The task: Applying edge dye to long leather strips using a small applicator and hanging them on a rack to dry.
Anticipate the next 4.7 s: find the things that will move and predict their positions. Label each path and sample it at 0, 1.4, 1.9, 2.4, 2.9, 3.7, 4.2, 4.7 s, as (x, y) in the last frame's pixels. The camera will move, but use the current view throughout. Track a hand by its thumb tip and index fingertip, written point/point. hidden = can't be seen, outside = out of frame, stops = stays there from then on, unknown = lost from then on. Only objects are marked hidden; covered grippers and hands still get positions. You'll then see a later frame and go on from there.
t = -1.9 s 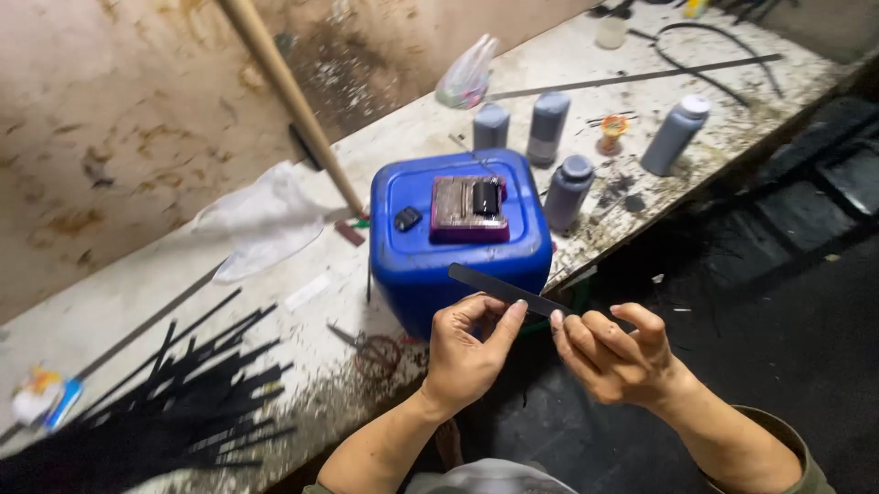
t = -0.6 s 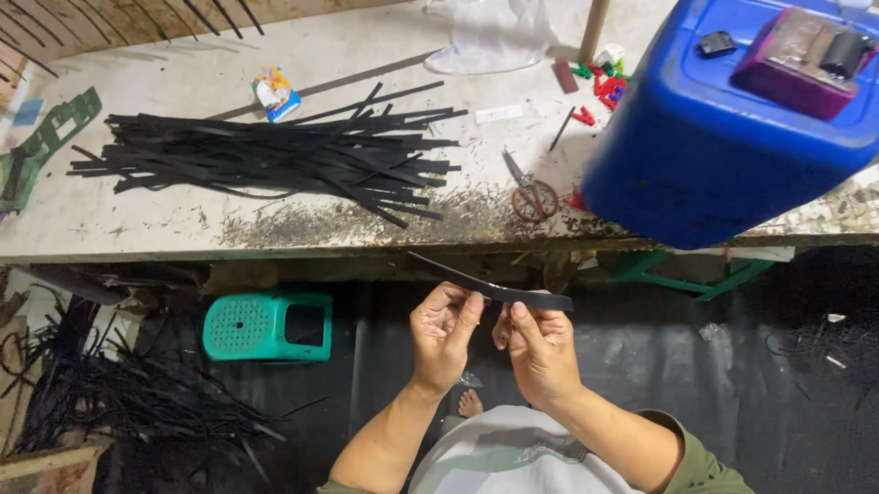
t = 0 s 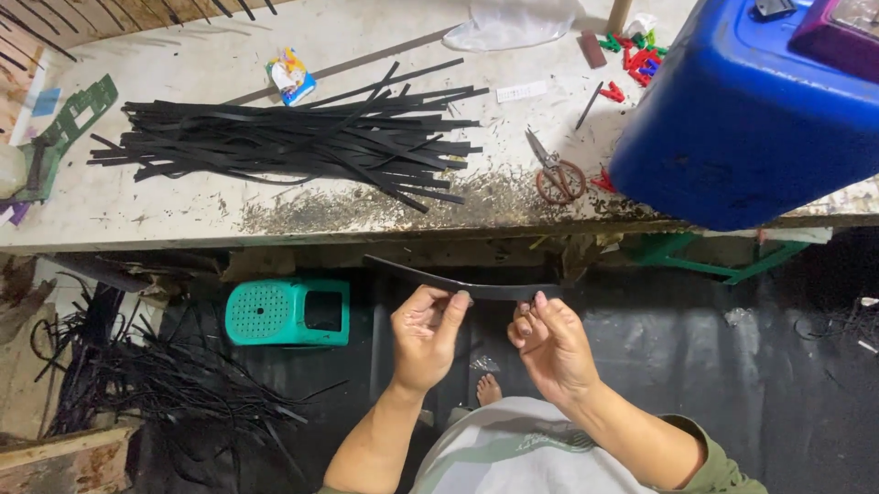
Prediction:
long black leather strip: (515, 292) (490, 307) (487, 319) stops
left hand: (463, 299)/(465, 301) (443, 328)/(444, 325) (453, 340)/(454, 339) (457, 338)/(467, 348) (454, 339)/(465, 358) (415, 354)/(424, 368) (411, 352)/(417, 367) (431, 346)/(424, 368)
right hand: (538, 295)/(538, 312) (530, 304)/(529, 312) (517, 311)/(517, 320) (507, 321)/(512, 331) (497, 325)/(502, 335) (530, 314)/(533, 327) (526, 314)/(529, 328) (519, 311)/(520, 326)

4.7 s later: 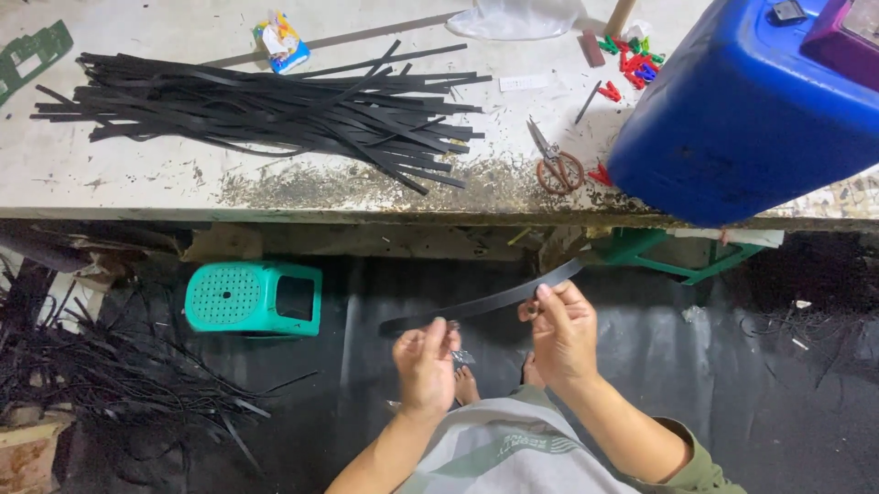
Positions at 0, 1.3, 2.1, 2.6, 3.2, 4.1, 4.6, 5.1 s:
long black leather strip: (505, 298) (550, 251) (456, 222) (436, 224) (401, 184) (275, 214) outside outside
left hand: (443, 324)/(436, 346) (431, 304)/(436, 309) (426, 247)/(402, 242) (434, 214)/(416, 222) (361, 226)/(347, 283) (157, 329)/(152, 337) outside outside
right hand: (540, 288)/(540, 303) (626, 230)/(632, 239) (455, 225)/(476, 248) (460, 238)/(476, 269) (426, 271)/(445, 289) (340, 186)/(356, 200) outside outside

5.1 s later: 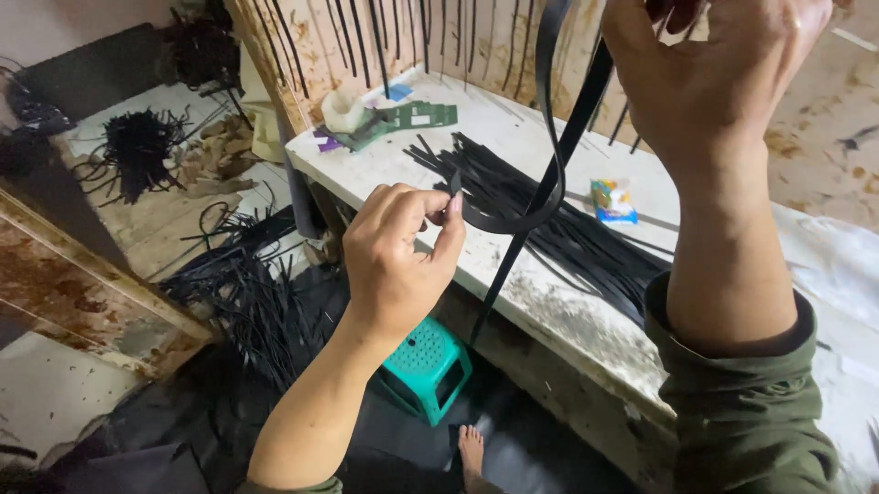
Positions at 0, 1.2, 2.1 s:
long black leather strip: (552, 27) outside outside
left hand: (456, 197)/(445, 211) outside outside
right hand: outside/(666, 35) outside outside

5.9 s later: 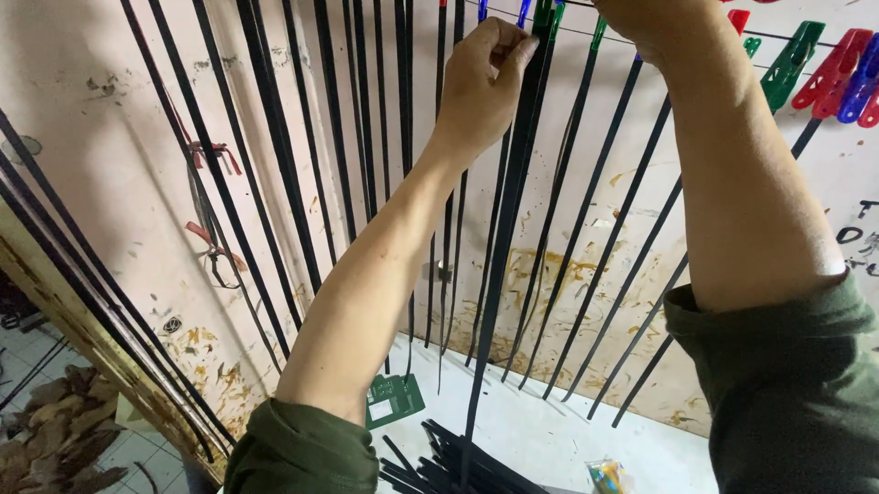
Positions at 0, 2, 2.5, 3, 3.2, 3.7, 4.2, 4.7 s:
long black leather strip: (503, 233) (355, 195) (356, 213) (344, 216) (337, 356) stops
left hand: (531, 45)/(534, 46) (366, 206)/(368, 198) (352, 212)/(357, 206) (352, 241)/(347, 219) (375, 286)/(369, 255) (479, 462)/(492, 449) outside outside
right hand: outside (493, 43)/(449, 37) unknown

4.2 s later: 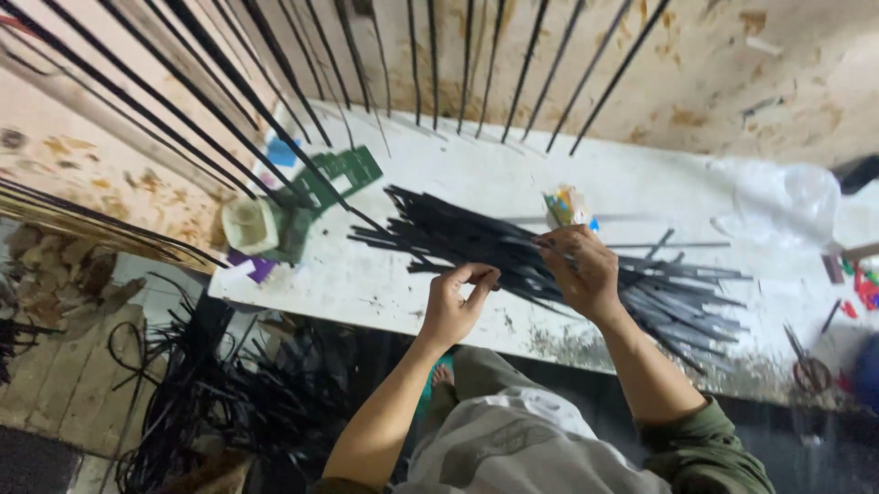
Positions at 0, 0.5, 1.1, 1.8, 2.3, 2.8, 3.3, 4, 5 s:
long black leather strip: hidden hidden hidden hidden (650, 318) (705, 286) (805, 257) outside outside
left hand: (496, 278)/(500, 278) (572, 329)/(569, 335) (593, 350)/(595, 353) (589, 358)/(589, 352) (648, 337)/(643, 324) (703, 283)/(701, 281) (818, 273)/(818, 264) outside outside
right hand: (540, 246)/(545, 256) (601, 315)/(604, 318) (593, 320)/(595, 317) (586, 286)/(589, 276) (647, 318)/(643, 313) (735, 316)/(725, 310) (836, 329)/(824, 328) outside outside

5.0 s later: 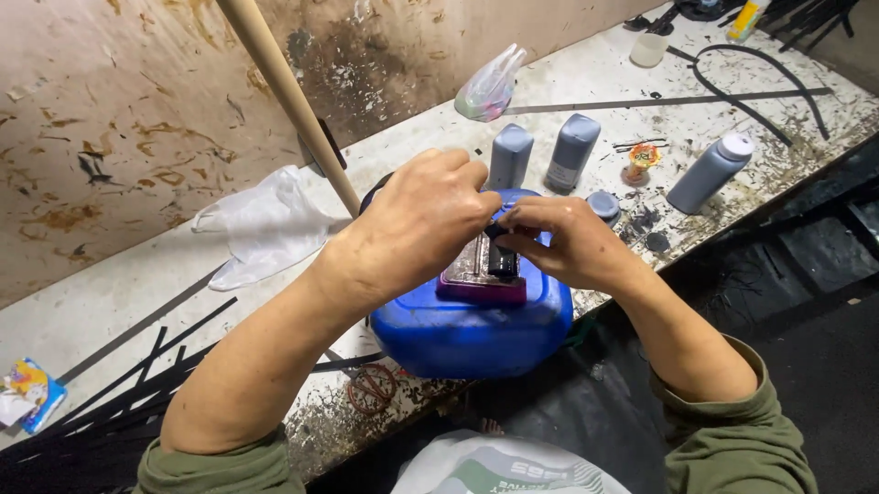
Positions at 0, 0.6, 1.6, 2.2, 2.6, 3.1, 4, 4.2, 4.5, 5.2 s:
long black leather strip: (374, 195) (386, 192) (392, 201) (358, 218) (356, 219) (366, 226) (382, 226) (382, 227) (382, 230) (387, 242)
left hand: (472, 205)/(473, 216) (500, 226)/(493, 224) (493, 225)/(498, 230) (460, 229)/(447, 235) (438, 243)/(443, 245) (452, 249)/(460, 243) (486, 254)/(491, 257) (487, 254)/(493, 257) stops
right hand: (501, 240)/(500, 236) (504, 241)/(506, 246) (506, 242)/(508, 248) (494, 245)/(498, 245) (493, 245)/(501, 245) (508, 251)/(516, 252) (532, 257)/(540, 247) (513, 257)/(519, 252) (523, 257)/(529, 253) (571, 255)/(574, 258)

